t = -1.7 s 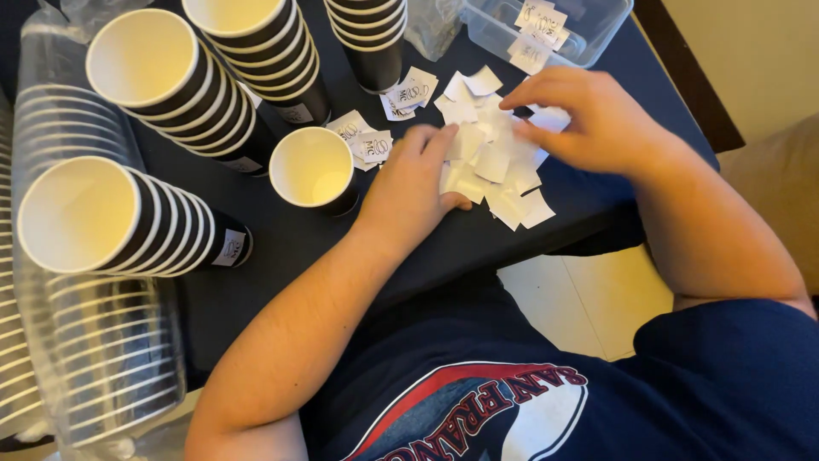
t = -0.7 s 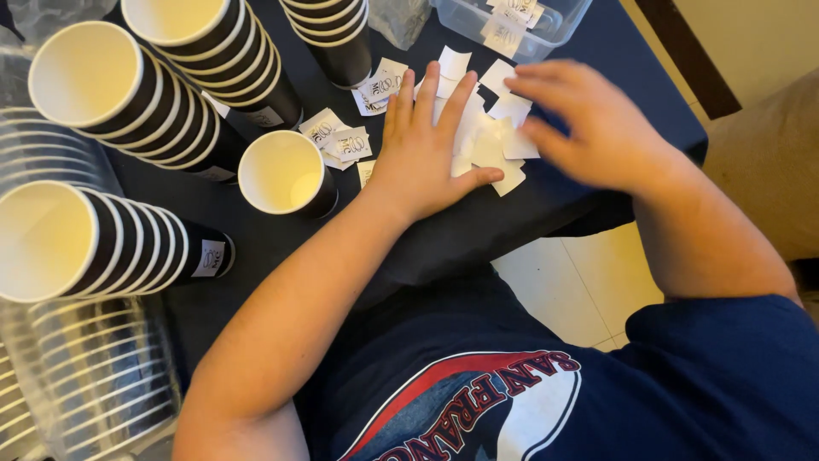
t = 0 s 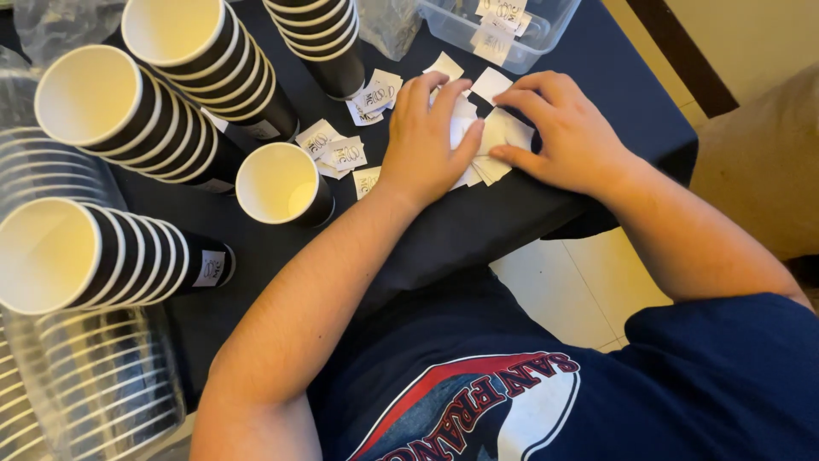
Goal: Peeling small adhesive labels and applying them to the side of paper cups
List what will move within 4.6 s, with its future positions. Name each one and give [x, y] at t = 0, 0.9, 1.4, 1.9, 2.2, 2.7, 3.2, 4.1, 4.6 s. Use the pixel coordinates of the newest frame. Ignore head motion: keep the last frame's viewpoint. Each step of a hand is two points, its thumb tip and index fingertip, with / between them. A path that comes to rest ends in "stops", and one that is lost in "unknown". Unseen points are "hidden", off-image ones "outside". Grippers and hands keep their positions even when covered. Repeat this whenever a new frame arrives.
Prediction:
pile of white label backing papers: [480, 134] [473, 134] [460, 131] [461, 135] [467, 134] [465, 135] [462, 131] [473, 132] [476, 140]
left hand: [479, 123]/[467, 83] [444, 194]/[436, 76] [456, 161]/[434, 127] [486, 204]/[446, 130] [467, 195]/[449, 130] [472, 191]/[456, 143] [476, 193]/[462, 140] [454, 179]/[460, 146] [456, 175]/[460, 139]
right hand: [493, 151]/[497, 97] [495, 203]/[486, 95] [480, 171]/[455, 124] [469, 129]/[471, 101] [487, 98]/[475, 80] [485, 164]/[488, 126] [486, 148]/[486, 127] [471, 155]/[466, 113] [469, 151]/[470, 113]

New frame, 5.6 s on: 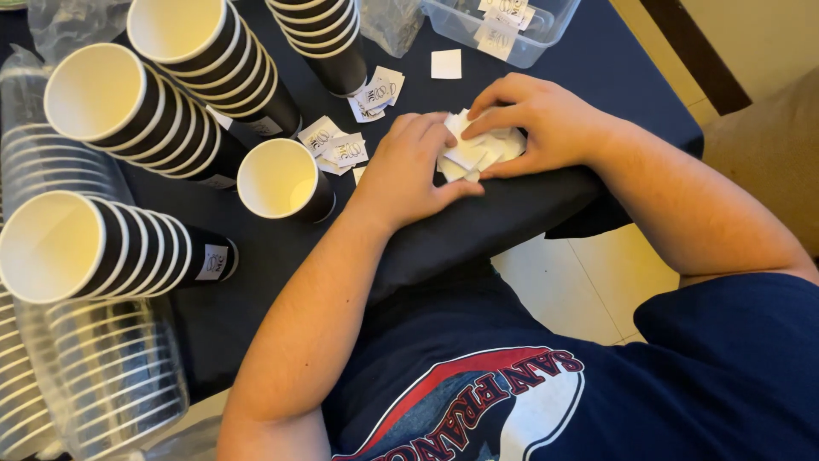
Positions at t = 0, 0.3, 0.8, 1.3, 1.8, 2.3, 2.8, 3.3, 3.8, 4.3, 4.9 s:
left hand: [480, 194]/[452, 145] [469, 182]/[448, 143] [450, 169]/[463, 133] [470, 168]/[472, 127] [471, 169]/[454, 153] [481, 182]/[458, 150] [477, 175]/[467, 149] [485, 187]/[468, 151] [480, 172]/[465, 148] [480, 170]/[468, 150] [483, 176]/[467, 150]
right hand: [485, 175]/[467, 139] [487, 177]/[480, 143] [497, 166]/[488, 150] [502, 163]/[479, 145] [500, 168]/[479, 140] [491, 163]/[478, 143] [491, 179]/[477, 143] [495, 159]/[483, 143] [494, 164]/[486, 138] [485, 178]/[486, 139] [495, 171]/[481, 127]

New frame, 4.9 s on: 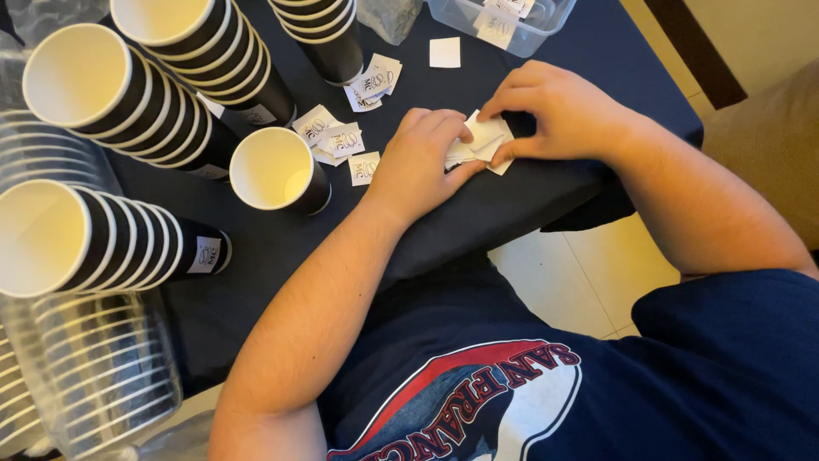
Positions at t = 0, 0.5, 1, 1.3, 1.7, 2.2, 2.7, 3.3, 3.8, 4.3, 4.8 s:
single white backing paper square: [445, 53] [445, 53] [445, 53] [445, 53] [445, 53] [445, 53] [445, 53] [445, 53] [438, 53] [471, 132] [479, 139]
left hand: [482, 168]/[466, 141] [478, 167]/[481, 140] [476, 172]/[457, 155] [478, 175]/[458, 156] [482, 175]/[465, 148] [476, 184]/[466, 156] [482, 184]/[463, 162] [485, 187]/[472, 157] [480, 177]/[472, 157] [472, 175]/[459, 154] [469, 177]/[451, 163]
right hand: [494, 163]/[481, 118] [495, 171]/[489, 144] [487, 182]/[487, 141] [492, 168]/[485, 148] [491, 168]/[477, 145] [492, 170]/[483, 146] [503, 176]/[471, 149] [491, 175]/[491, 156] [456, 85]/[432, 64] [476, 153]/[474, 146] [482, 164]/[488, 131]

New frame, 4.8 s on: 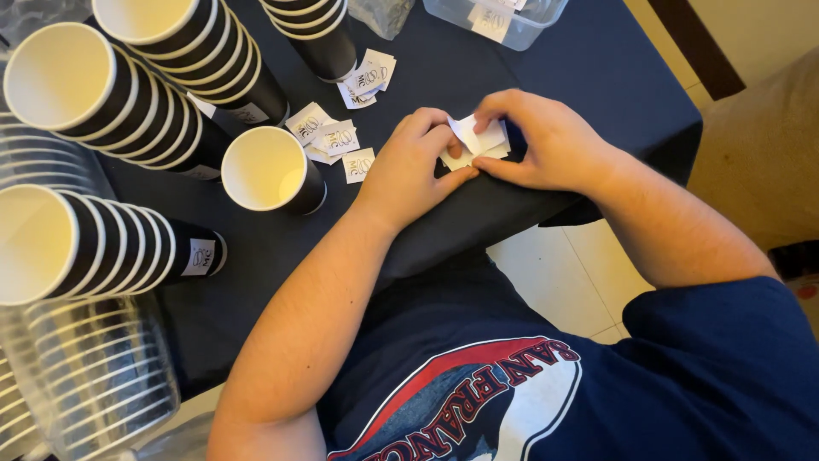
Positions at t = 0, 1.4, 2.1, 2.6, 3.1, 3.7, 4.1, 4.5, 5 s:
left hand: [466, 172]/[448, 158] [468, 172]/[473, 143] [468, 166]/[483, 140] [480, 178]/[490, 140] [470, 159]/[489, 136] [467, 170]/[483, 134] [469, 169]/[483, 138] [483, 173]/[482, 131] [482, 168]/[486, 134]
right hand: [479, 158]/[485, 125] [485, 173]/[485, 149] [483, 173]/[490, 148] [495, 182]/[496, 155] [494, 164]/[495, 148] [486, 168]/[483, 145] [498, 159]/[483, 148] [501, 162]/[482, 143] [496, 169]/[511, 136]

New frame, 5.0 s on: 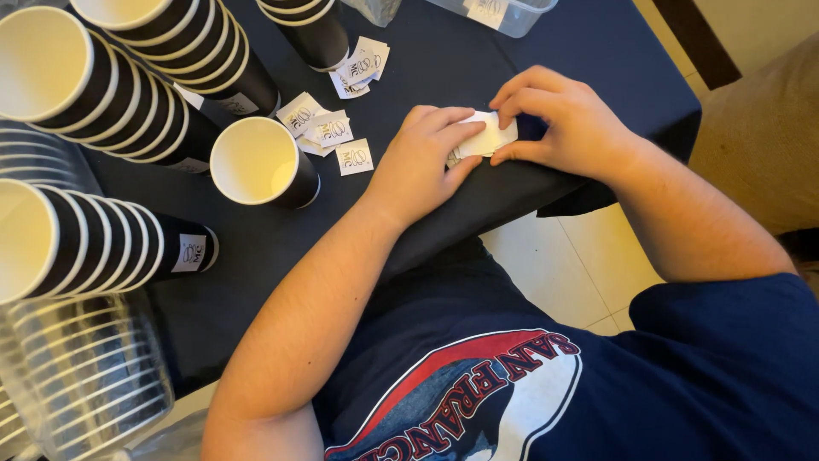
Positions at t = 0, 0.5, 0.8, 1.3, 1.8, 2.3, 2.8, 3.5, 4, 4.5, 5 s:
left hand: [478, 160]/[483, 125] [474, 158]/[486, 131] [477, 161]/[482, 126] [480, 164]/[481, 126] [486, 158]/[491, 121] [481, 161]/[484, 86] [459, 146]/[430, 152] [467, 157]/[448, 157] [466, 159]/[447, 152] [475, 162]/[476, 132] [477, 162]/[482, 127]
right hand: [493, 161]/[509, 127] [496, 160]/[493, 121] [503, 157]/[506, 130] [502, 152]/[520, 108] [497, 154]/[501, 119] [488, 162]/[491, 137] [487, 154]/[492, 144] [485, 160]/[490, 146] [498, 156]/[501, 148] [493, 158]/[489, 137] [500, 166]/[490, 142]

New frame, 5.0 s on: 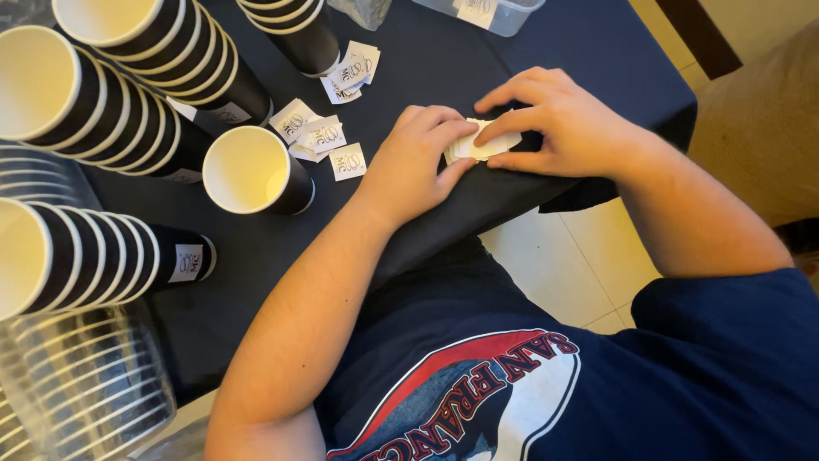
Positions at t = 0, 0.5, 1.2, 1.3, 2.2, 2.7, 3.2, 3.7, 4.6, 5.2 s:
pile of white label backing papers: [481, 141] [482, 142] [480, 141] [479, 141] [471, 147] [471, 119] [471, 84] stops
small white handwritten label: hidden hidden hidden hidden hidden hidden hidden hidden outside [332, 226]
left hand: [471, 163]/[475, 127] [476, 163]/[482, 130] [474, 167]/[459, 136] [474, 166]/[459, 134] [449, 145]/[448, 112] [461, 179]/[455, 132] [374, 258]/[372, 234] [307, 265]/[304, 247] [313, 271]/[308, 255] [313, 248]/[307, 251]
right hand: [494, 166]/[483, 142] [487, 166]/[486, 142] [482, 162]/[484, 144] [482, 161]/[484, 142] [475, 174]/[475, 152] [480, 141]/[477, 127] [484, 59]/[503, 55] outside outside [346, 225]/[320, 223]

